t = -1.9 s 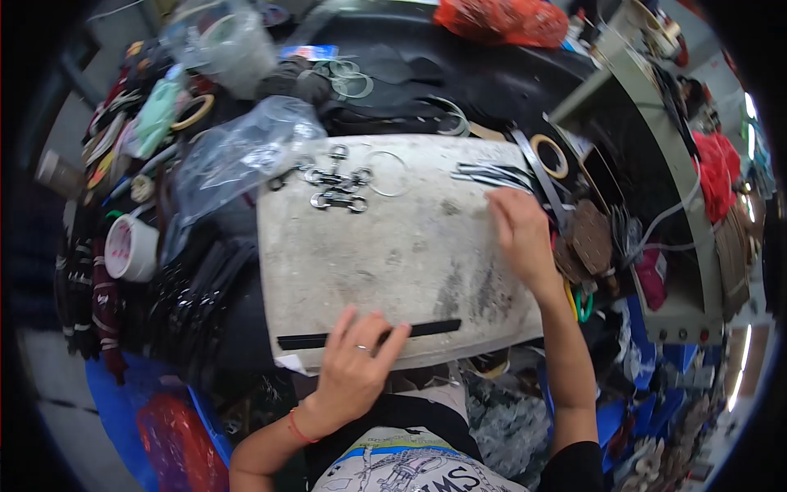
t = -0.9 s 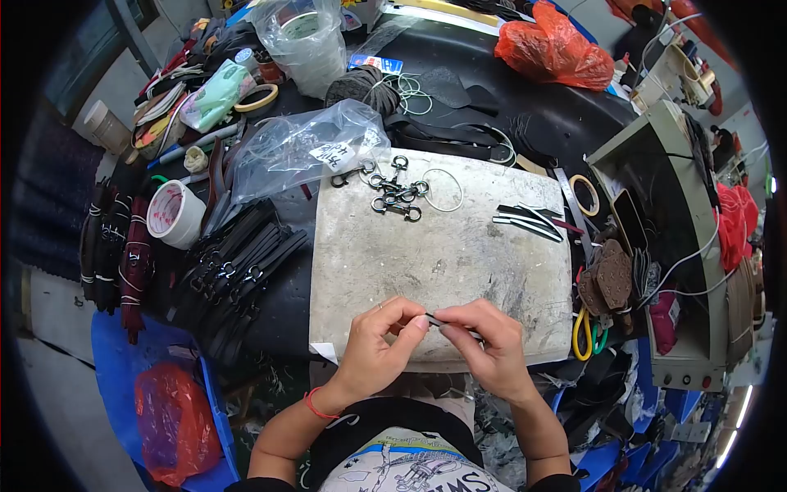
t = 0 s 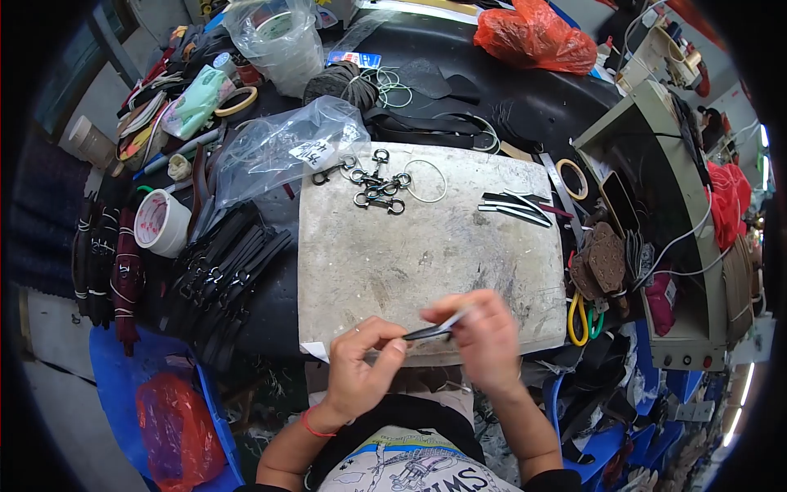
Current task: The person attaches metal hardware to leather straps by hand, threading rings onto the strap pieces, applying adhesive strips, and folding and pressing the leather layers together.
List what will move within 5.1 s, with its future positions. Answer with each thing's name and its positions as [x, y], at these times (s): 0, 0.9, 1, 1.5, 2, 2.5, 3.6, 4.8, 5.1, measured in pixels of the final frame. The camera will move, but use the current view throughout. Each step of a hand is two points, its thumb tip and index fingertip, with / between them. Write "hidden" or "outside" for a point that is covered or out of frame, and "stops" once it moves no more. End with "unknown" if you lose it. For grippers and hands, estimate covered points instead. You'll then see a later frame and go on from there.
narrow black adhesive leather strip: [425, 333] [471, 315] [468, 318] [472, 318] [414, 318] [416, 330] [405, 336] [396, 376] [393, 388]
dark metal double-ring connector: [379, 203] [392, 203] [391, 211] [376, 288] [399, 312] [392, 337] [382, 338] [402, 317] [425, 332]
left hand: [397, 341]/[403, 340] [384, 210]/[394, 196] [384, 220]/[390, 206] [382, 297]/[390, 282] [402, 320]/[403, 296] [403, 343]/[403, 310] [370, 347]/[369, 319] [414, 316]/[414, 303] [419, 325]/[421, 319]
right hand: [463, 304]/[456, 307] [481, 322]/[478, 305] [476, 326]/[475, 311] [483, 331]/[478, 311] [421, 327]/[424, 323] [434, 333]/[429, 319] [443, 347]/[443, 334] [507, 234]/[509, 229] [528, 236]/[529, 227]

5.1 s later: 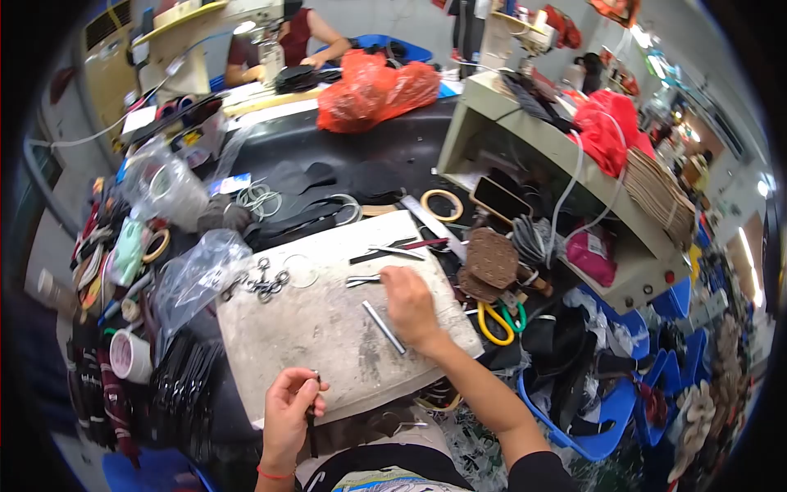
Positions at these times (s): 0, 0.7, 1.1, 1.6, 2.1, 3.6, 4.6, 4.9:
narrow black adhesive leather strip: [312, 433] [318, 425] [320, 410] [323, 390] [326, 369] [321, 417] [350, 369] [434, 398]
dark metal double-ring connector: [314, 384] [327, 383] hidden hidden hidden [326, 402] [369, 354] hidden
narrow black adhesive leather strip: hidden [380, 311] [349, 367] hidden hidden [335, 396] [386, 327] [405, 334]
left hand: [311, 381]/[314, 376] [326, 375]/[334, 368] [338, 372]/[342, 366] [339, 387]/[342, 393] [290, 376]/[299, 380] [335, 409]/[325, 380] [314, 364]/[305, 335] [275, 245]/[277, 237]
right hand: [387, 280]/[384, 273] [383, 317]/[385, 309] [363, 375]/[355, 364] [358, 394]/[361, 387] [452, 413]/[443, 401] [349, 397]/[340, 389] [379, 339]/[363, 349] [417, 360]/[405, 334]

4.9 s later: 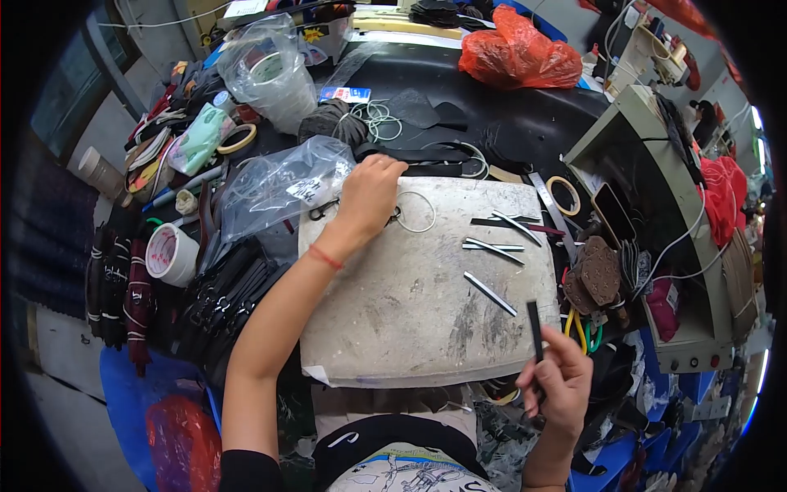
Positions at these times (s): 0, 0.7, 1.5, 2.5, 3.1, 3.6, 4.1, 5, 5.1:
narrow black adhesive leather strip: [540, 406] hidden hidden hidden [457, 350] [455, 348] [470, 347] hidden hidden
narrow black adhesive leather strip: [535, 330] [508, 347] [422, 335] [355, 355] [374, 355] [374, 354] [367, 355] hidden hidden
wide black leather strap: [418, 156] [403, 241] [382, 354] [396, 354] [415, 355] [415, 355] [421, 354] [393, 369] [343, 379]
left hand: [398, 175]/[403, 168] [466, 341]/[476, 336] [330, 355]/[326, 340] [344, 389]/[341, 367] [368, 394]/[363, 358] [378, 394]/[374, 359] [454, 399]/[458, 362] [428, 381]/[447, 366] [375, 375]/[395, 359]
right hand: [539, 361]/[533, 328] [500, 385]/[496, 372] [438, 341]/[440, 348] [365, 354]/[378, 364] [471, 347]/[476, 352] [472, 345]/[478, 345] [503, 330]/[497, 349] [480, 284]/[482, 272] [473, 289]/[475, 276]

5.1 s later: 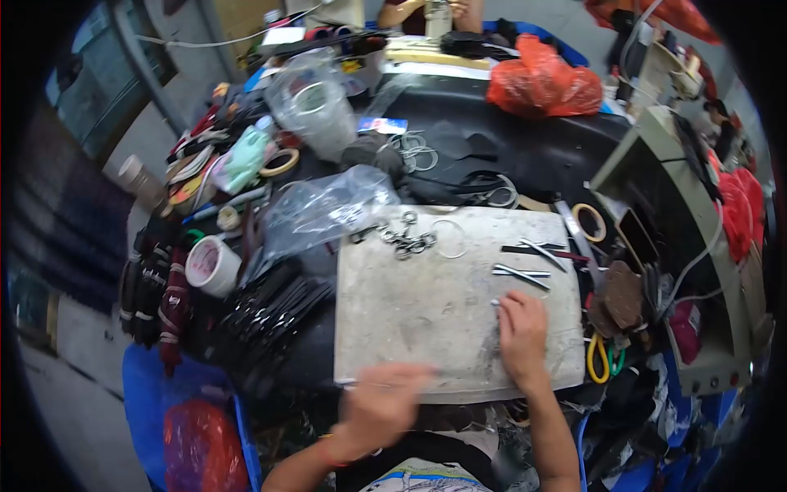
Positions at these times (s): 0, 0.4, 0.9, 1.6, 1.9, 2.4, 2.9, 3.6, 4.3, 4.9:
narrow black adhesive leather strip: [507, 306] [500, 320] [469, 364] [450, 377] [406, 337] [490, 348] [509, 361] [442, 366] [443, 382] [454, 384]
dark metal double-ring connector: hidden hidden hidden hidden hidden [414, 235] [415, 319] [434, 367] [423, 387] [422, 386]
left hand: [406, 387]/[425, 372] [279, 300]/[273, 271] [464, 365]/[468, 366] [440, 378]/[442, 385] [374, 337]/[378, 343] [416, 243]/[422, 224] [415, 330]/[425, 311] [433, 374]/[437, 351] [436, 390]/[432, 354] [419, 404]/[419, 387]
right hand: [500, 312]/[503, 299] [506, 327]/[505, 314] [487, 373]/[490, 362] [485, 373]/[481, 369] [515, 438]/[509, 420] [496, 352]/[498, 334] [521, 376]/[518, 348] [446, 373]/[446, 367] [457, 383]/[451, 368] [465, 385]/[464, 369]

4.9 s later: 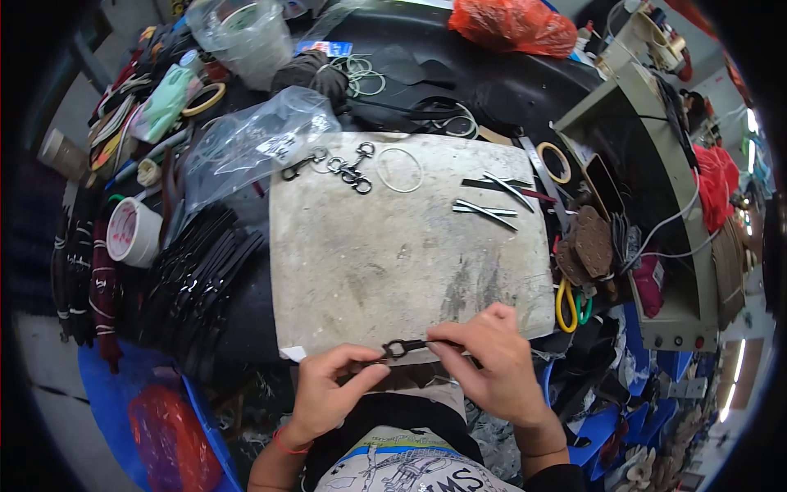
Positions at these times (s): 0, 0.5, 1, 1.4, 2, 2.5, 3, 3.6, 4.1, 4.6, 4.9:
narrow black adhesive leather strip: [419, 344] [382, 330] [332, 396] hidden hidden hidden hidden hidden hidden [354, 387] [355, 387]
dark metal double-ring connector: [384, 353] [310, 304] [332, 347] [383, 331] [397, 353] [408, 371] [396, 357] [380, 347] [369, 360] [365, 370] [369, 369]
narrow black adhesive leather strip: hidden hidden [478, 210] [473, 254] [408, 339] [422, 356] [411, 342] [387, 344] [387, 352] [389, 357] [392, 356]
left hand: [382, 373]/[378, 351] [273, 285]/[283, 257] [333, 350]/[331, 326] [375, 345]/[379, 329] [400, 349]/[404, 345] [399, 363]/[404, 366] [382, 347]/[393, 349] [379, 354]/[376, 327] [381, 365]/[373, 322] [380, 373]/[375, 329] [384, 374]/[378, 328]
right hand: [438, 351]/[436, 333] [377, 355]/[379, 300] [476, 208]/[478, 197] [467, 261]/[471, 251] [428, 354]/[426, 339] [451, 344]/[449, 338] [443, 355]/[443, 334] [397, 349]/[395, 335] [411, 355]/[408, 344] [411, 354]/[410, 346] [413, 355]/[411, 336]

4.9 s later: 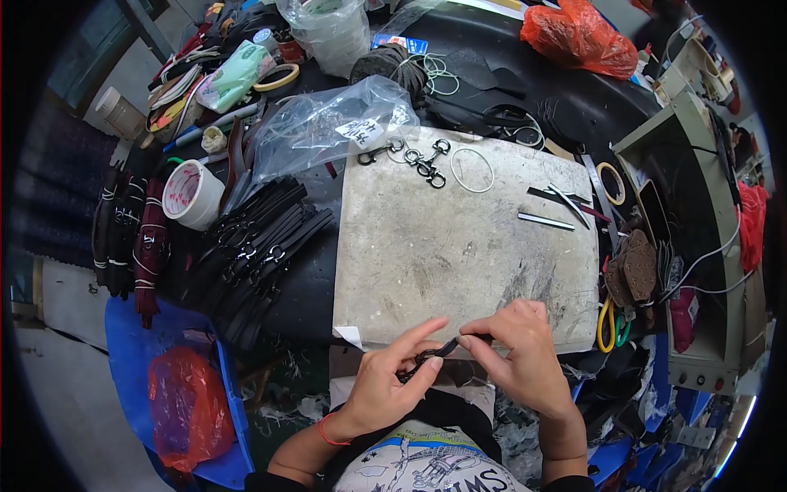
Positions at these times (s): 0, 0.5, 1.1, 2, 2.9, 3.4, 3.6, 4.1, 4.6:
narrow black adhesive leather strip: [407, 373] [573, 320] hidden hidden hidden hidden hidden hidden [484, 319]
dark metal double-ring connector: [424, 357] [605, 319] hidden hidden hidden hidden hidden hidden [443, 321]
narrow black adhesive leather strip: [449, 347] [644, 320] [576, 326] [537, 305] [486, 295] [377, 318] [378, 318] [380, 319] [392, 319]
wide black leather strap: hidden hidden [523, 87] [545, 274] [447, 319] [412, 321] [410, 321] [428, 317] [439, 322]
left hand: [438, 363]/[438, 318] [450, 259]/[456, 236] [509, 90]/[502, 80] [483, 163]/[512, 133] [426, 372]/[436, 324] [372, 363]/[365, 331] [371, 360]/[362, 331] [378, 358]/[370, 322] [373, 360]/[373, 319]
right hand: [469, 348]/[470, 329] [608, 318]/[583, 302] [574, 343]/[570, 333] [553, 316]/[555, 307] [499, 302]/[495, 316] [389, 319]/[404, 331] [390, 320]/[404, 332] [387, 318]/[410, 325] [503, 318]/[506, 327]

